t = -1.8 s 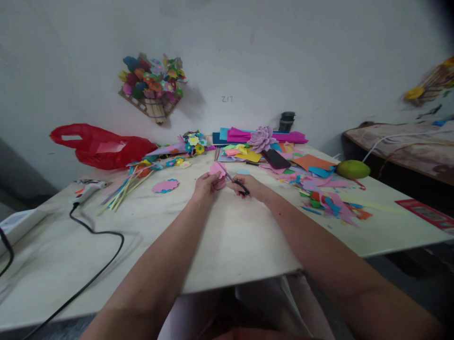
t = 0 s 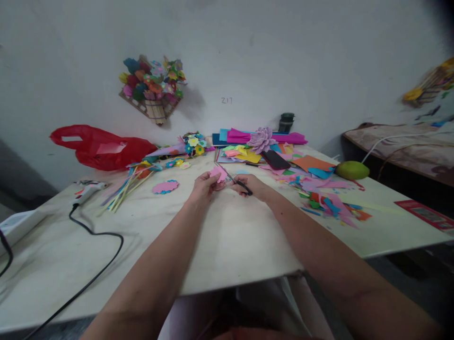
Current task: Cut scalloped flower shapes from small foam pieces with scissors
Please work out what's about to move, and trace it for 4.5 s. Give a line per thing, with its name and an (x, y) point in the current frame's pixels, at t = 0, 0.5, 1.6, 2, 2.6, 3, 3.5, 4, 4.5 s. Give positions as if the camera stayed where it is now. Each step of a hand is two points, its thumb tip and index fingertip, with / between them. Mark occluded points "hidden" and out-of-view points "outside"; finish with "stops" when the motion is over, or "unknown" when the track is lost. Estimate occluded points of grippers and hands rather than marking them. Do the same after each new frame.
black-handled scissors: (235, 181) (236, 181) (238, 175) (240, 174) (241, 173) (240, 173) (244, 170) (240, 172) (238, 178)
pink scalloped foam flower: (219, 174) (225, 178) (226, 179) (233, 188) (228, 182) (227, 180) (228, 185) (225, 181) (219, 175)
left hand: (223, 174)/(216, 176) (227, 178)/(219, 180) (226, 180)/(220, 183) (234, 188)/(226, 190) (221, 169)/(225, 178) (228, 181)/(224, 182) (230, 183)/(226, 184) (228, 181)/(224, 182) (225, 174)/(221, 176)
right hand: (229, 187)/(232, 186) (229, 187)/(233, 186) (230, 183)/(234, 178) (234, 182)/(236, 173) (233, 181)/(237, 173) (231, 181)/(235, 173) (234, 176)/(239, 170) (233, 181)/(235, 173) (231, 183)/(234, 183)

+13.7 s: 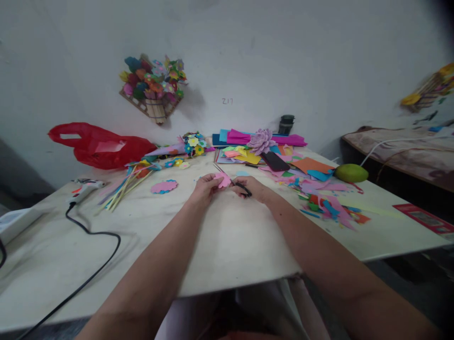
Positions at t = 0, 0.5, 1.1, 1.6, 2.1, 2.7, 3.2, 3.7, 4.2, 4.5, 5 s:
black-handled scissors: (234, 183) (234, 183) (235, 179) (240, 174) (240, 173) (242, 173) (243, 172) (242, 173) (240, 175) (238, 173) (227, 173)
pink scalloped foam flower: (223, 179) (223, 181) (224, 180) (227, 186) (229, 188) (226, 181) (227, 182) (227, 184) (228, 186) (224, 182) (210, 176)
left hand: (225, 178)/(220, 180) (224, 176)/(220, 180) (223, 175)/(220, 179) (228, 180)/(224, 184) (230, 180)/(225, 185) (228, 183)/(225, 181) (228, 184)/(225, 183) (227, 186)/(225, 184) (226, 181)/(225, 183) (227, 183)/(226, 181) (215, 177)/(213, 176)
right hand: (229, 189)/(231, 188) (227, 192)/(231, 189) (228, 184)/(233, 185) (233, 181)/(236, 174) (232, 182)/(235, 174) (232, 179)/(237, 173) (237, 177)/(238, 173) (238, 181)/(237, 174) (233, 182)/(235, 172) (231, 179)/(235, 170) (219, 177)/(224, 169)

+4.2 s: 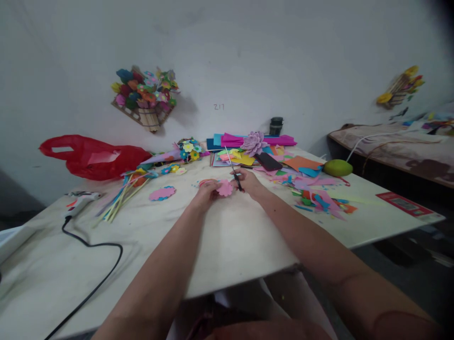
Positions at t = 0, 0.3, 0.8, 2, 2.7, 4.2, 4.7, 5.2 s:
black-handled scissors: (236, 177) (234, 175) (224, 175) (228, 176) (222, 183) stops
pink scalloped foam flower: (226, 188) (222, 184) (208, 179) (209, 178) (201, 175) stops
left hand: (223, 183)/(222, 185) (225, 185)/(223, 183) (212, 180)/(210, 180) (217, 180)/(215, 181) (208, 174)/(204, 176) stops
right hand: (230, 184)/(231, 174) (228, 181)/(231, 172) (216, 180)/(220, 172) (218, 180)/(222, 173) (216, 184)/(221, 188) (213, 186)/(217, 190) stops

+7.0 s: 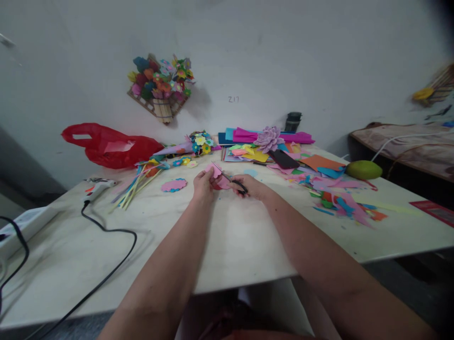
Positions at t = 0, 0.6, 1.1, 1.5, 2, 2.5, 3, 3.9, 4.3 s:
black-handled scissors: (231, 180) (231, 180) (231, 180) (232, 179) (232, 180) (233, 179) (234, 178) (241, 170) (243, 168)
pink scalloped foam flower: (216, 171) (216, 172) (216, 172) (216, 171) (218, 174) (221, 175) (224, 174) (229, 176) (231, 175)
left hand: (214, 166)/(211, 172) (214, 168)/(210, 172) (215, 167)/(211, 172) (217, 168)/(212, 173) (219, 172)/(215, 173) (220, 172)/(216, 175) (223, 173)/(217, 176) (227, 175)/(222, 177) (227, 171)/(225, 178)
right hand: (226, 185)/(231, 188) (226, 186)/(232, 190) (226, 186)/(232, 189) (227, 184)/(232, 186) (228, 185)/(232, 187) (228, 183)/(231, 186) (227, 182)/(231, 184) (235, 176)/(236, 170) (235, 174)/(238, 167)

